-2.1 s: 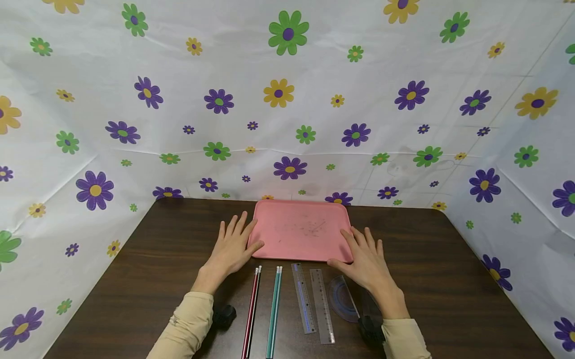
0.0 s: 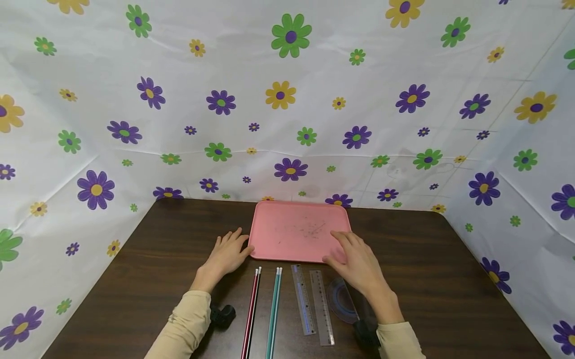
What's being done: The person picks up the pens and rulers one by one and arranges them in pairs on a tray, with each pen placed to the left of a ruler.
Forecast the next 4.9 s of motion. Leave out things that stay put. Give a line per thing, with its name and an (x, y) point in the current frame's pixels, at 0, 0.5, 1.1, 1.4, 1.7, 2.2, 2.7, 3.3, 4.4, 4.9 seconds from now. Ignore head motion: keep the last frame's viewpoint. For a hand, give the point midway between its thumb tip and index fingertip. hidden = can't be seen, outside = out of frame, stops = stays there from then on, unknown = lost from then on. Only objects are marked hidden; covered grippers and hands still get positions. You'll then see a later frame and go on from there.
right hand: (331, 246) (323, 250) (306, 261) (297, 266) (282, 272) (261, 284) (248, 297) (248, 307) stops

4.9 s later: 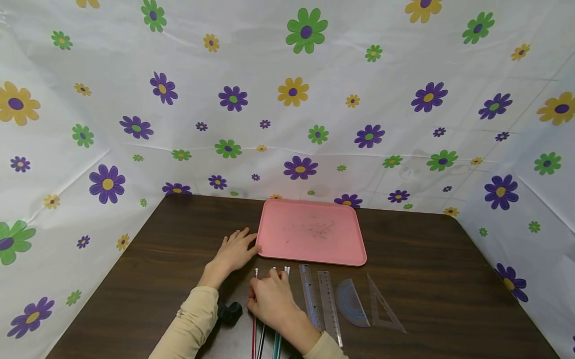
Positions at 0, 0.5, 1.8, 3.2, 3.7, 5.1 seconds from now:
red pencil: (254, 316) (258, 312) (277, 270) (277, 242) (276, 241) (267, 230)
right hand: (256, 303) (259, 298) (278, 259) (279, 233) (279, 231) (267, 229)

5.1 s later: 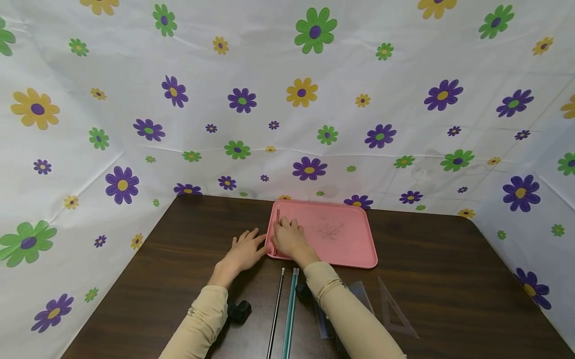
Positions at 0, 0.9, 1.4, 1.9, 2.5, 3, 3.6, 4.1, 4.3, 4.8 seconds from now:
right hand: (276, 230) (277, 232) (275, 235) (276, 240) (283, 252) (291, 260) (303, 270) (313, 280) (316, 286) (315, 294)

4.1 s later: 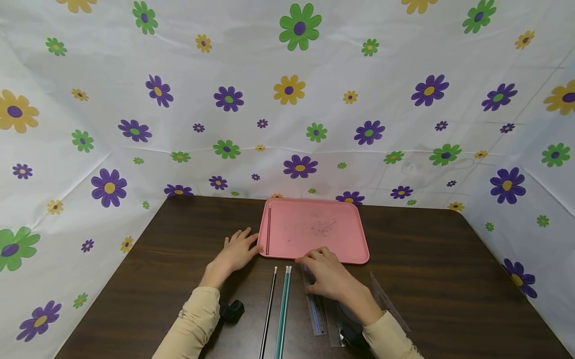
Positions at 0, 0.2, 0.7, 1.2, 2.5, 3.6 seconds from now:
clear bluish ruler: (313, 299) (313, 299) (312, 305) (311, 306) (304, 294) (300, 287)
right hand: (305, 278) (308, 284) (307, 292) (306, 291) (302, 271) (298, 262)

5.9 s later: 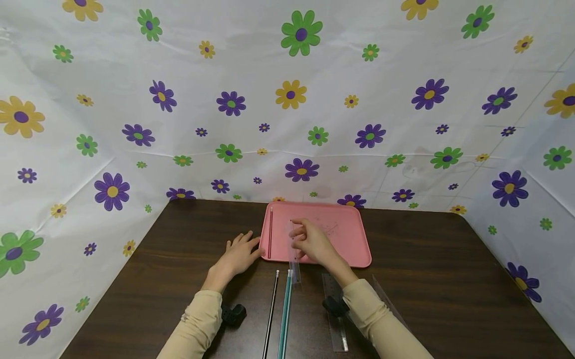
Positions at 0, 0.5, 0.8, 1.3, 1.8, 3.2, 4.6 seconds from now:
clear bluish ruler: (295, 252) (293, 249) (291, 246) (289, 242) (288, 235) (279, 235) (279, 236)
right hand: (295, 233) (295, 231) (293, 233) (291, 235) (288, 234) (281, 242) (278, 248)

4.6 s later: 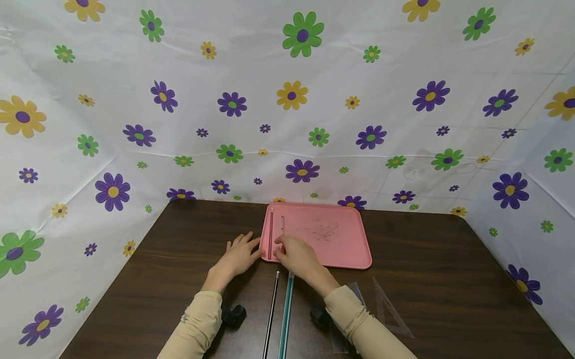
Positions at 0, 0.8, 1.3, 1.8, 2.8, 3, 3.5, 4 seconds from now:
right hand: (278, 249) (273, 268) (269, 278) (267, 288) (269, 303) stops

